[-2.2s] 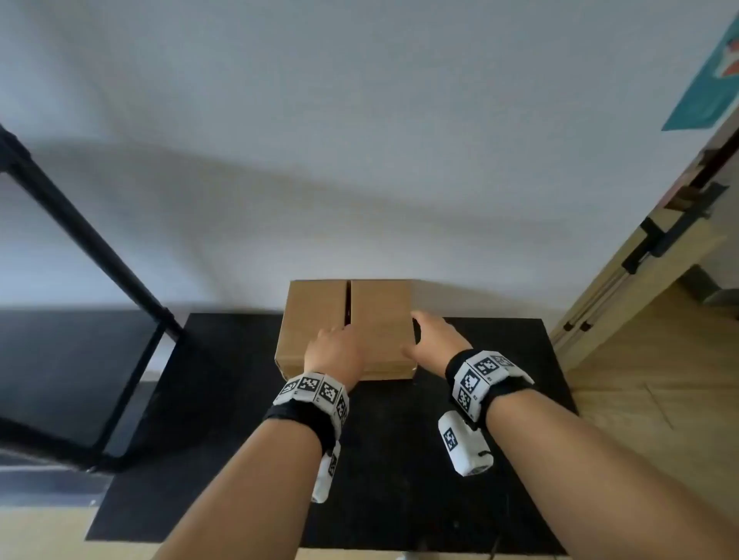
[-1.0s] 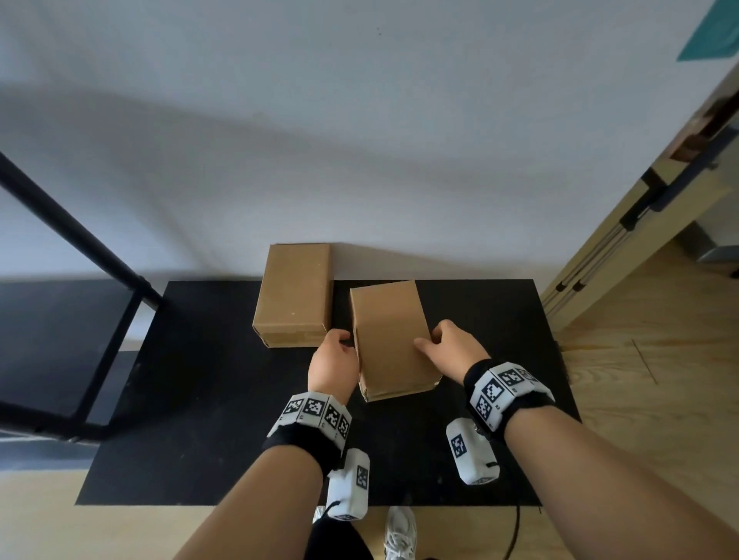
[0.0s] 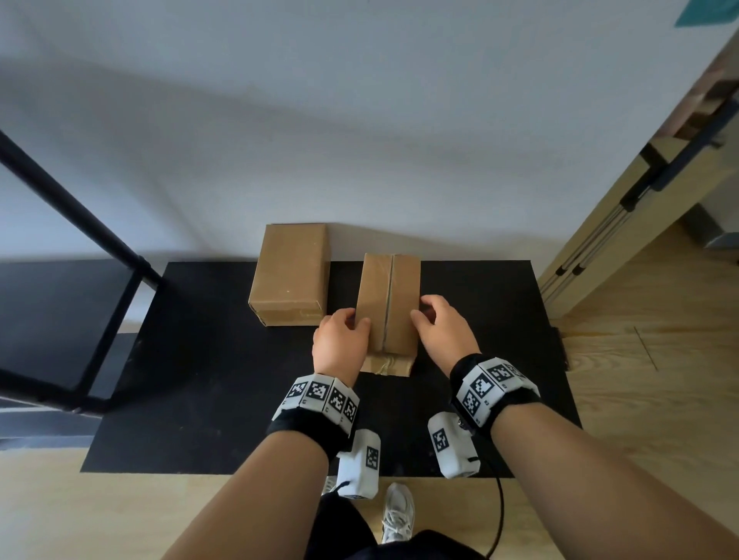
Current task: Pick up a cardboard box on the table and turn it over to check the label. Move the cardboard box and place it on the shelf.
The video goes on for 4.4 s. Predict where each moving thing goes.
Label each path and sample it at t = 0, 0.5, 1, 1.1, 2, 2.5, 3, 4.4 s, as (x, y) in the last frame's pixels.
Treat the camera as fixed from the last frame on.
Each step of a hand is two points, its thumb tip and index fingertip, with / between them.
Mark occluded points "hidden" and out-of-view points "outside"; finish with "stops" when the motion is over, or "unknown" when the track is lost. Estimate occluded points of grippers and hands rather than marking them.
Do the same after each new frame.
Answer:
brown cardboard box with shipping label: (388, 312) (384, 312) (406, 325) (404, 325) (397, 325) (390, 321) (399, 257) outside
left hand: (366, 315)/(353, 307) (361, 314)/(373, 309) (374, 330)/(356, 313) (373, 329)/(354, 314) (372, 320)/(348, 300) (371, 324)/(354, 335) (371, 263)/(360, 263) (350, 31)/(346, 6)
right hand: (414, 311)/(421, 297) (418, 327)/(421, 311) (408, 330)/(435, 320) (405, 333)/(431, 315) (428, 307)/(451, 278) (410, 313)/(419, 326) (423, 249)/(417, 268) outside

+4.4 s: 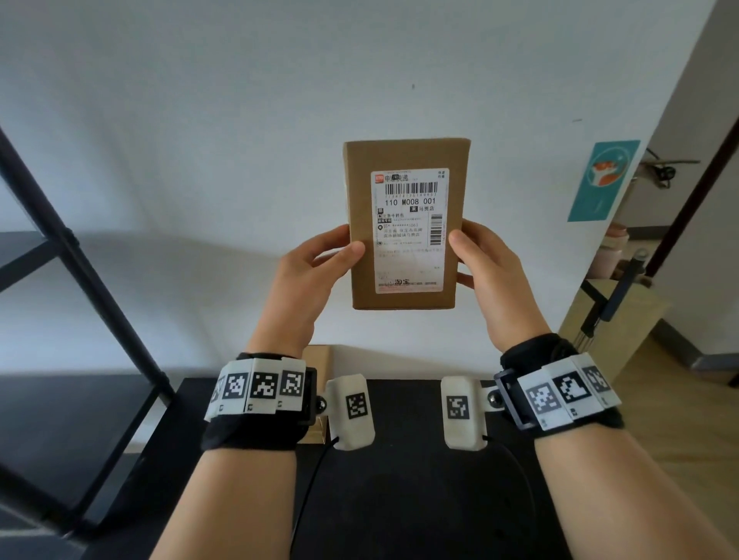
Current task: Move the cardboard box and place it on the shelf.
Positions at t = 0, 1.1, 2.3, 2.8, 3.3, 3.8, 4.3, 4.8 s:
brown cardboard box with shipping label: (406, 224) (347, 270) outside hidden outside outside outside outside
left hand: (357, 246)/(355, 229) (295, 272)/(299, 281) outside unknown
right hand: (455, 232)/(443, 221) (399, 261)/(388, 262) outside unknown

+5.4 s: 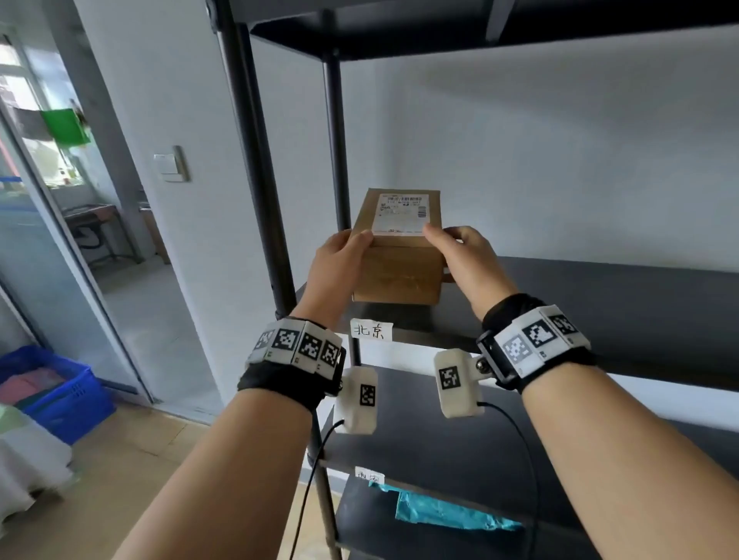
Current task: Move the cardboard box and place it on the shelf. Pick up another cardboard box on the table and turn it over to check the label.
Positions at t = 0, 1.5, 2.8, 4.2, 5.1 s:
brown cardboard box with shipping label: (398, 244) (477, 290) hidden hidden hidden
left hand: (370, 227)/(366, 229) outside outside outside outside
right hand: (423, 222)/(431, 235) outside outside outside outside

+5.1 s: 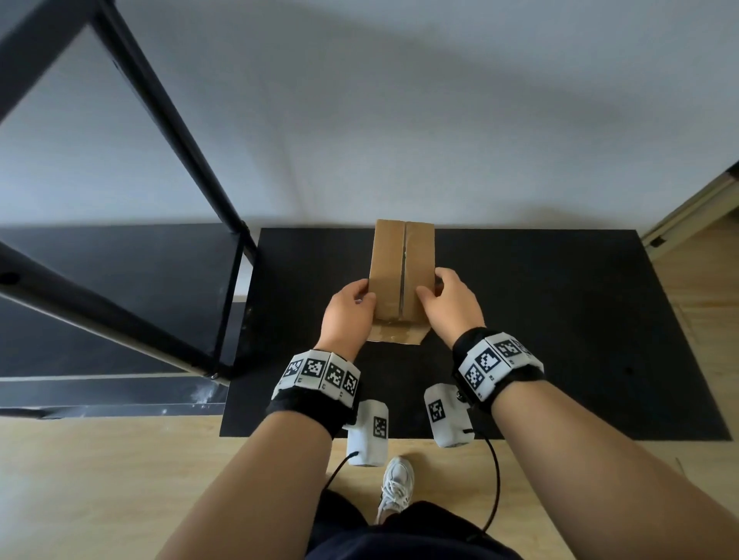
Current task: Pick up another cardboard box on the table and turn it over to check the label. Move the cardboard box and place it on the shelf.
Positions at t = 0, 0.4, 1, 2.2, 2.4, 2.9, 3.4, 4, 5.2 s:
brown cardboard box with shipping label: (402, 279) (382, 282) (417, 287) (385, 296) (385, 298) (371, 253) (327, 179) (356, 18) (409, 20)
left hand: (368, 291)/(368, 276) (358, 288)/(363, 277) (377, 300)/(378, 278) (361, 293)/(344, 299) (366, 300)/(359, 317) (343, 260)/(341, 264) (264, 206)/(286, 195) (247, 149)/(239, 66) (237, 61)/(272, 76)
right hand: (420, 283)/(429, 270) (408, 289)/(412, 285) (425, 291)/(449, 286) (413, 293)/(438, 270) (403, 298)/(413, 300) (398, 253)/(400, 257) (391, 192)/(386, 173) (459, 103)/(466, 24) (561, 35)/(517, 48)

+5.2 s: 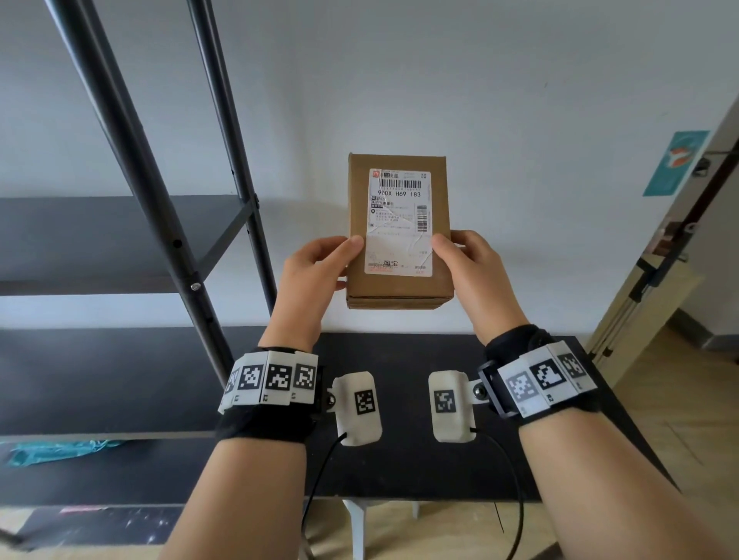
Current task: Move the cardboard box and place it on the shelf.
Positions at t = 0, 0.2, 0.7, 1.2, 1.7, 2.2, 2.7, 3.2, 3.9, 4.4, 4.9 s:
brown cardboard box with shipping label: (398, 230) (403, 229) (412, 235) (357, 269) (115, 339) outside outside outside outside outside outside
left hand: (354, 238)/(356, 241) (365, 243)/(357, 241) (378, 252)/(359, 240) (323, 296)/(304, 274) (61, 386)/(50, 356) outside outside outside outside outside outside
right hand: (436, 233)/(431, 234) (442, 241)/(435, 238) (453, 243)/(448, 243) (390, 248)/(392, 251) (149, 306)/(180, 307) outside outside outside outside outside outside

